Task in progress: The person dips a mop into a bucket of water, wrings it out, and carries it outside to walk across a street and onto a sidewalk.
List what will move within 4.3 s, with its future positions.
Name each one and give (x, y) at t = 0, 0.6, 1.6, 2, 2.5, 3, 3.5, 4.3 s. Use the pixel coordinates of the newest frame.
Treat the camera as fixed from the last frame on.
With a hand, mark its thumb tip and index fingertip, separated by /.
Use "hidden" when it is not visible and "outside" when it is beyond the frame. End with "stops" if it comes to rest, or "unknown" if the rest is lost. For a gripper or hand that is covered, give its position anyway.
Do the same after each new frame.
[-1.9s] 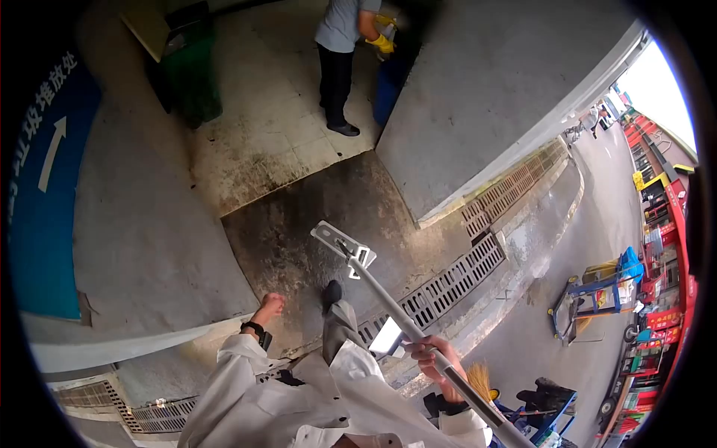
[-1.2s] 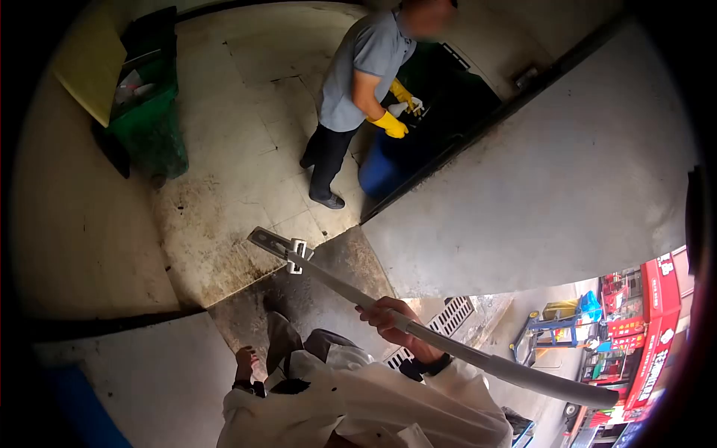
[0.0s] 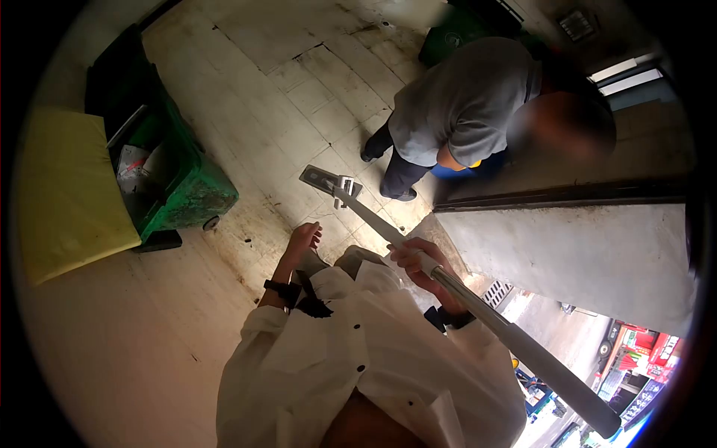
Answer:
flat mop with silver and white handle: (431, 269) (369, 159) outside outside outside outside (446, 30) (468, 55)
left hand: (316, 222)/(319, 228) (337, 118)/(336, 126) outside outside outside outside (465, 40)/(461, 41) (486, 71)/(484, 72)
right hand: (412, 240)/(394, 245) (373, 111)/(355, 117) outside (404, 16)/(389, 17) (419, 24)/(408, 24) (441, 29)/(437, 27) (470, 77)/(470, 77) (478, 102)/(478, 103)

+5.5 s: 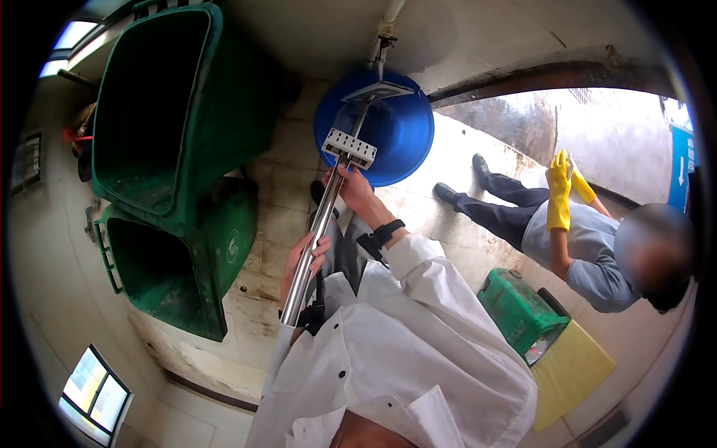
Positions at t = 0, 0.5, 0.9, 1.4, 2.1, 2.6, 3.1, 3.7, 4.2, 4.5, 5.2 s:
flat mop with silver and white handle: (314, 241) (314, 244) (301, 244) (305, 253) (316, 246) (334, 220) (337, 214) (335, 212) (332, 217) (331, 226) (319, 255)
left hand: (311, 230)/(329, 226) (313, 235)/(333, 228) (293, 257)/(313, 247) (297, 269)/(314, 253) (313, 258)/(328, 246) (339, 218)/(357, 209) (345, 209)/(362, 202) (333, 219)/(350, 210) (326, 232)/(342, 222) (326, 235)/(342, 225) (323, 265)/(342, 254)
right hand: (340, 164)/(341, 159) (342, 168)/(343, 165) (325, 187)/(327, 183) (405, 109)/(402, 114) (378, 101)/(374, 103) (391, 101)/(389, 103) (402, 103)/(399, 106) (388, 99)/(384, 103) (381, 83)/(382, 86) (398, 86)/(399, 89) (393, 147)/(393, 133)

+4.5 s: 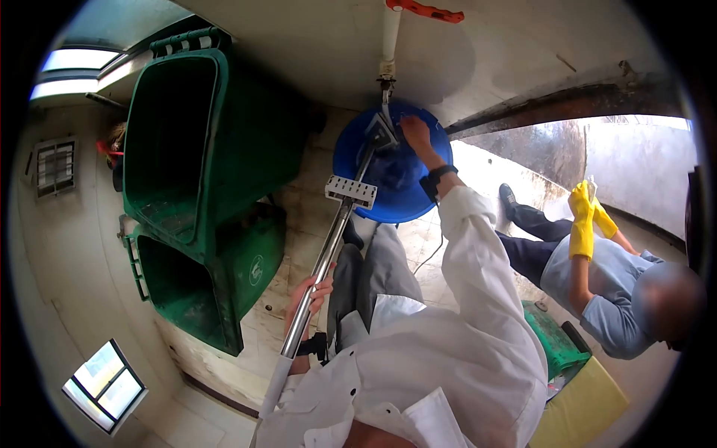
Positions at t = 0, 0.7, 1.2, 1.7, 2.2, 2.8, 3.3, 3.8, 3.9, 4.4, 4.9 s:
flat mop with silver and white handle: (322, 265) (311, 291) (270, 339) (243, 336) outside (494, 434) (539, 416) (580, 403) (587, 395) (625, 350) (665, 273)
left hand: (315, 274)/(335, 264) (309, 302)/(329, 293) (287, 312)/(310, 313) (299, 331)/(322, 331) outside/(373, 445) (471, 431)/(469, 430) (521, 423)/(519, 416) (572, 364)/(570, 364) (580, 355)/(578, 355) (614, 303)/(613, 303) (643, 225)/(642, 227)
right hand: (402, 116)/(404, 119) (392, 183)/(395, 168) (369, 303)/(372, 292) outside outside outside outside (590, 438)/(589, 436) (598, 432)/(597, 431) (639, 386)/(635, 384) unknown

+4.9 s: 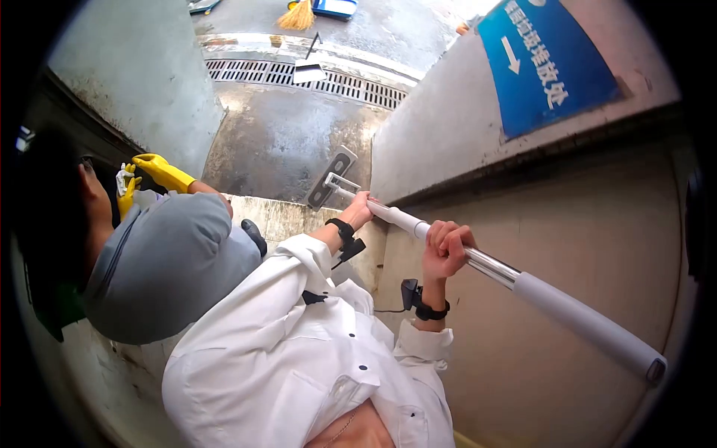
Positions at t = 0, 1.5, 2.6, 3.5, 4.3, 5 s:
flat mop with silver and white handle: (412, 225) outside outside outside outside outside
left hand: (367, 189)/(369, 192) (274, 14)/(275, 14) (211, 6)/(212, 5) (186, 19)/(188, 15) (181, 21)/(184, 17) (181, 23)/(180, 18)
right hand: (454, 230)/(449, 243) outside outside outside outside outside

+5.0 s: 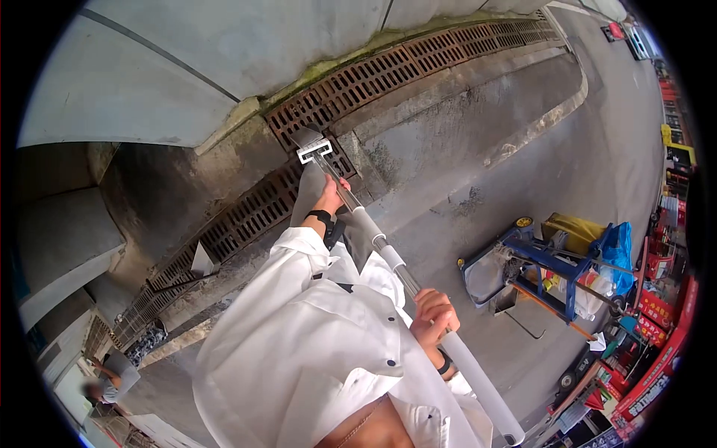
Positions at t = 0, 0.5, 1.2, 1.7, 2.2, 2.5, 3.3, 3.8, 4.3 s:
flat mop with silver and white handle: (374, 233) (376, 232) (372, 227) (372, 225) (372, 225) (375, 227) (386, 211) (378, 216) (377, 222)
left hand: (325, 171)/(340, 177) (330, 176)/(344, 182) (334, 173)/(349, 178) (344, 171)/(350, 174) (338, 166)/(347, 169) (335, 169)/(347, 173) (335, 159)/(347, 165) (335, 156)/(340, 162) (335, 162)/(342, 168)
right hand: (451, 308)/(429, 314) (448, 299)/(427, 302) (418, 292)/(404, 295) (399, 289)/(394, 303) (406, 287)/(400, 305) (437, 289)/(419, 304) (434, 271)/(430, 250) (452, 289)/(433, 286) (430, 279)/(424, 274)

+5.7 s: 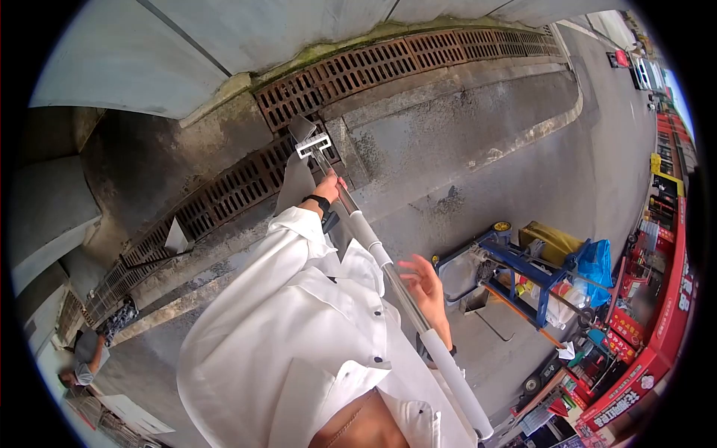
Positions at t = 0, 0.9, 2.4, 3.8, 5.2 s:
flat mop with silver and white handle: (366, 235) (369, 232) (362, 231) (358, 229) (358, 219)
left hand: (332, 167)/(336, 170) (335, 161)/(342, 169) (333, 162)/(338, 168) (319, 166)/(328, 169) (311, 145)/(321, 151)
right hand: (412, 271)/(411, 258) (382, 243)/(371, 248) (376, 258)/(376, 269) (388, 278)/(388, 289) (405, 282)/(393, 294)

